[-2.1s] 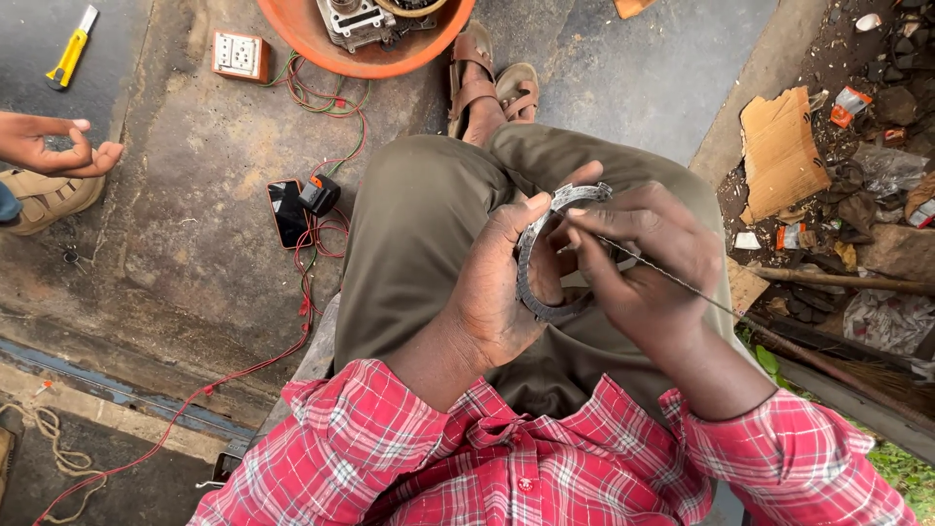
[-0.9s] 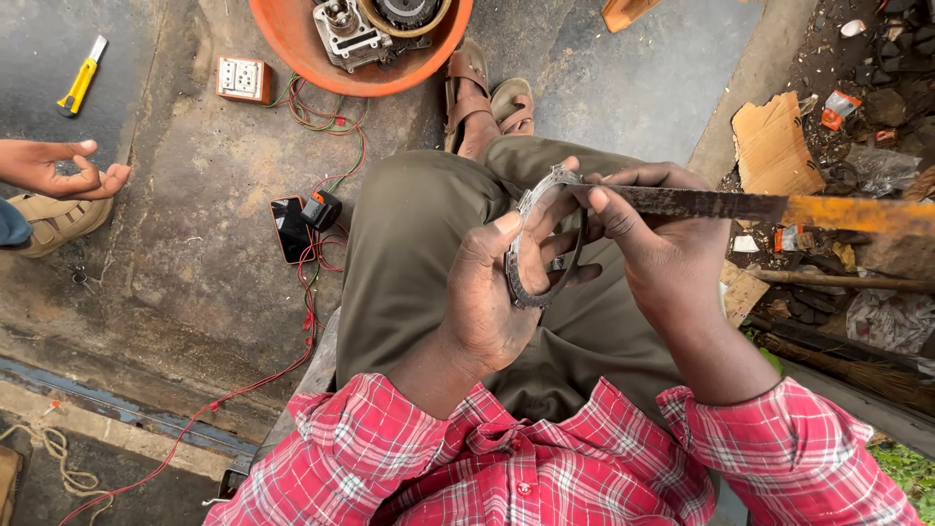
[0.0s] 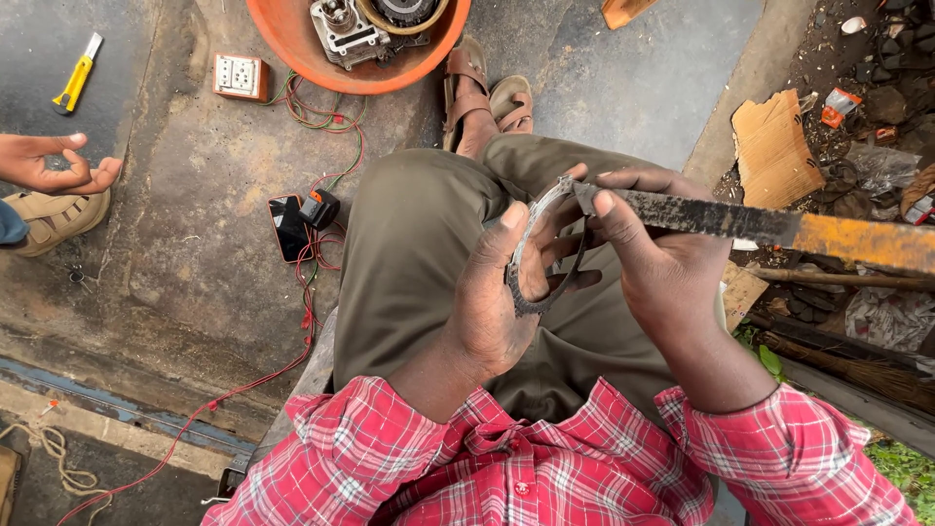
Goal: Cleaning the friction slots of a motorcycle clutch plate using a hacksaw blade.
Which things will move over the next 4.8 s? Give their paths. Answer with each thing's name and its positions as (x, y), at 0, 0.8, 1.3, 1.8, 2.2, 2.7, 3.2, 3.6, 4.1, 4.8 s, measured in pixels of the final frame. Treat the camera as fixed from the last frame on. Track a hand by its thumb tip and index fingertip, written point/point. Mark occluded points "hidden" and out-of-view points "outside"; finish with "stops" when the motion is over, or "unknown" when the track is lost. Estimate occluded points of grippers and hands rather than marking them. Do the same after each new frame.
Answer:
orange and black hacksaw blade: (777, 228) (782, 246) (768, 276) (758, 283) (739, 326) (738, 310) (715, 359) (664, 403) (639, 417) (631, 424)
right hand: (602, 200)/(607, 185) (604, 198)/(609, 185) (582, 229)/(595, 212) (570, 231)/(581, 221) (554, 246)/(567, 236) (550, 249)/(560, 231) (535, 270)/(539, 253) (524, 278)/(528, 262) (531, 292)/(527, 270) (525, 325)/(515, 284)

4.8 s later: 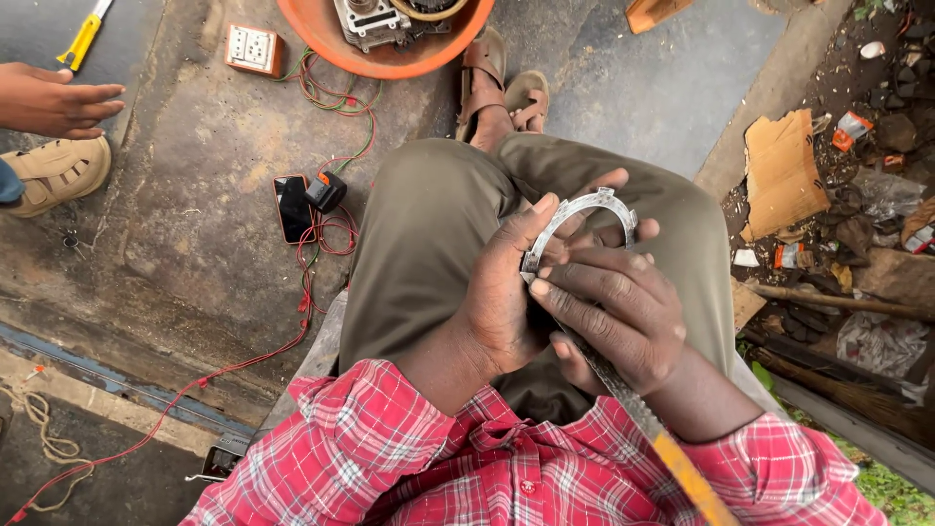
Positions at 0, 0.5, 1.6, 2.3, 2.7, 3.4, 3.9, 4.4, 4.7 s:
grey metal clutch plate ring: (579, 254) (569, 247) (559, 244) (565, 244) (572, 249) stops
orange and black hacksaw blade: (653, 430) (753, 336) (749, 295) (762, 311) (777, 325) (775, 333) (767, 355) (767, 375) (770, 370)
left hand: (542, 193)/(621, 179) (539, 198)/(610, 183) (525, 223)/(578, 158) (526, 222)/(585, 156) (545, 222)/(599, 168) (548, 223)/(603, 172) (544, 220)/(600, 174) (540, 215)/(599, 173) (538, 215)/(605, 176)
right hand: (549, 323)/(543, 281) (620, 225)/(625, 208) (633, 215)/(621, 201) (613, 223)/(633, 202) (615, 225)/(627, 203) (613, 226)/(625, 206) (613, 229)/(623, 208) (601, 235)/(613, 209) (602, 234)/(610, 213)

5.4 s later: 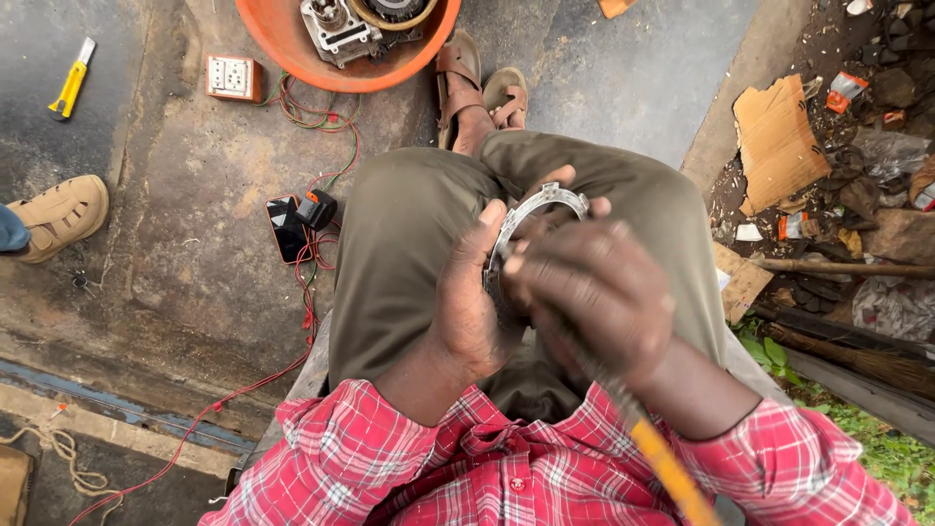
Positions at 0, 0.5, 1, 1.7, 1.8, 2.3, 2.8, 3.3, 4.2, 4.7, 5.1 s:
orange and black hacksaw blade: (631, 415) (638, 386) (618, 398) (598, 412) (589, 407) (582, 418) (581, 416) (582, 405) (636, 369) (700, 350) (703, 330)
left hand: (487, 203)/(564, 176) (494, 193)/(571, 181) (500, 204)/(580, 182) (497, 210)/(568, 182) (495, 201)/(567, 192) (492, 200)/(577, 177) (494, 199)/(571, 178) (492, 199)/(571, 176) (492, 201)/(563, 172) (511, 227)/(551, 168) (500, 227)/(551, 164)
right hand: (528, 269)/(526, 248) (532, 265)/(535, 241) (545, 259)/(543, 240) (527, 265)/(530, 243) (531, 273)/(527, 249) (524, 282)/(517, 256) (529, 291)/(515, 254) (529, 286)/(524, 252) (567, 226)/(572, 210) stops

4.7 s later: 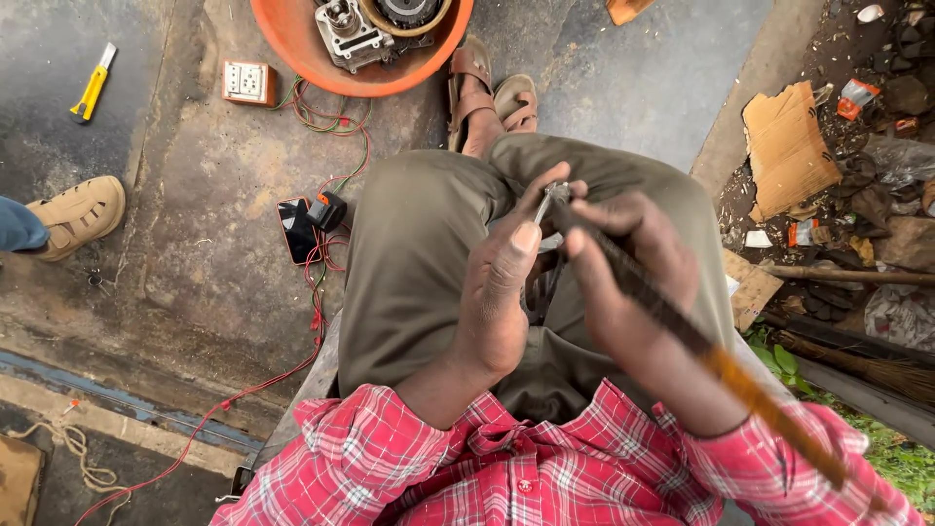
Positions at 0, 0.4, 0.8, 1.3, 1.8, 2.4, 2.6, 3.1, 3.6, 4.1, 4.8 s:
orange and black hacksaw blade: (710, 354) (713, 333) (743, 343) (772, 300) (772, 285) (770, 306) (753, 342) (742, 358) (719, 373) (705, 379) (679, 387)
left hand: (522, 228)/(561, 171) (510, 229)/(561, 167) (516, 231)/(567, 171) (519, 234)/(575, 174) (512, 230)/(568, 175) (503, 224)/(574, 175) stops
right hand: (572, 232)/(587, 218) (575, 226)/(585, 215) (587, 230)/(591, 218) (597, 219)/(600, 213) (601, 219)/(602, 204) (597, 225)/(603, 207) (587, 235)/(597, 217) (579, 244)/(585, 224) (572, 240)/(581, 227) (570, 239)/(575, 222) (572, 231)/(574, 217)

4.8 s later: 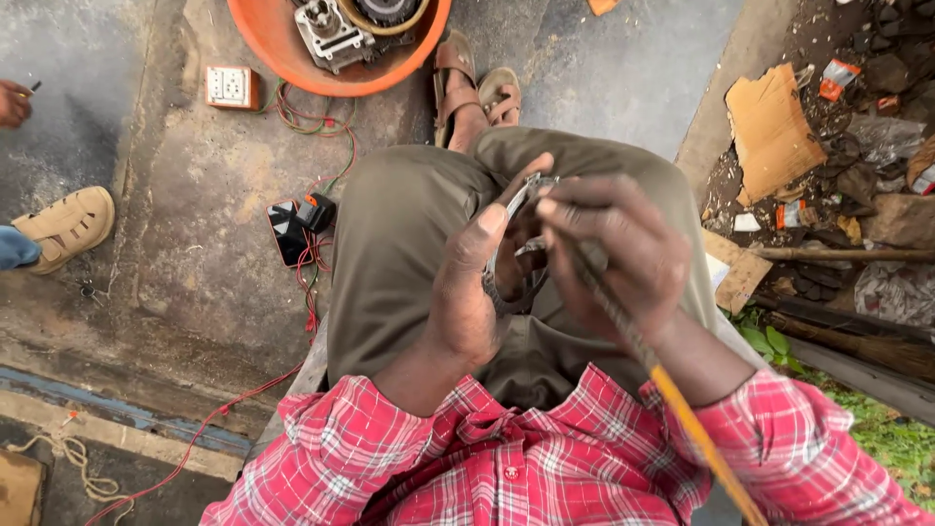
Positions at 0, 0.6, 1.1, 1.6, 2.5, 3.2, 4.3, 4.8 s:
grey metal clutch plate ring: (520, 243) (530, 247) (528, 249) (530, 250) (530, 256) (523, 251) (552, 253) (533, 257)
orange and black hacksaw blade: (656, 371) (591, 399) (587, 405) (594, 413) (592, 401) (644, 367) (711, 313) (690, 322)
left hand: (484, 215)/(541, 169) (495, 213)/(551, 172) (467, 201)/(552, 174) (476, 204)/(556, 174) (478, 208)/(558, 182) (473, 210)/(548, 168) (499, 226)/(547, 165) (513, 265)/(548, 181)
right hand: (547, 222)/(547, 207) (529, 260)/(535, 225) (524, 282)/(522, 239) (524, 280)/(525, 240) (522, 280)/(523, 234) (551, 217)/(557, 209) (570, 216)/(579, 201) (553, 230)/(569, 212)

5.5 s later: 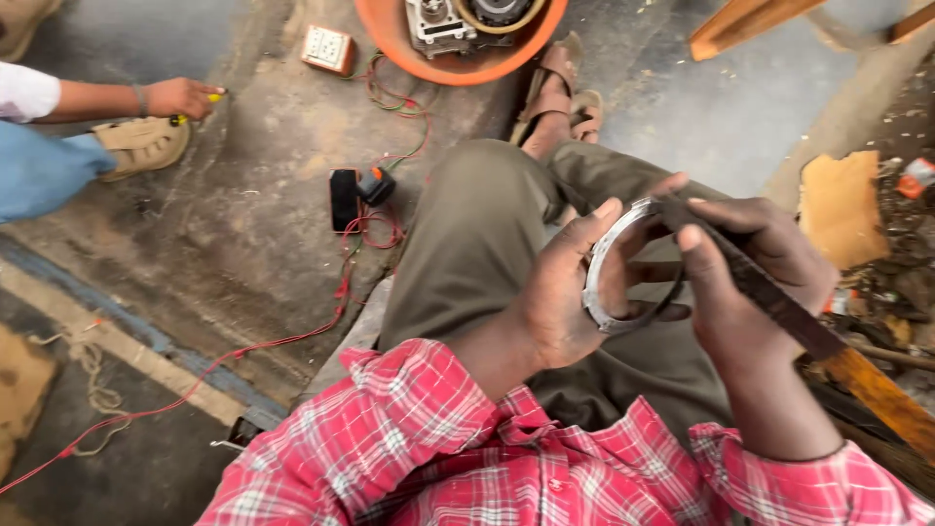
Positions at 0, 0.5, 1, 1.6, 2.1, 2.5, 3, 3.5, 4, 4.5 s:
orange and black hacksaw blade: (830, 351) (796, 381) (811, 372) (817, 388) (817, 377) (821, 380) (827, 367) (724, 428) (772, 385) (815, 358)
right hand: (686, 229)/(702, 219) (653, 250)/(669, 239) (640, 260)/(648, 250) (652, 258)/(664, 245) (649, 252)/(657, 236) (646, 256)/(656, 237) (655, 246)/(667, 231) (629, 257)/(640, 248) (648, 246)/(662, 237) (654, 242)/(657, 228)

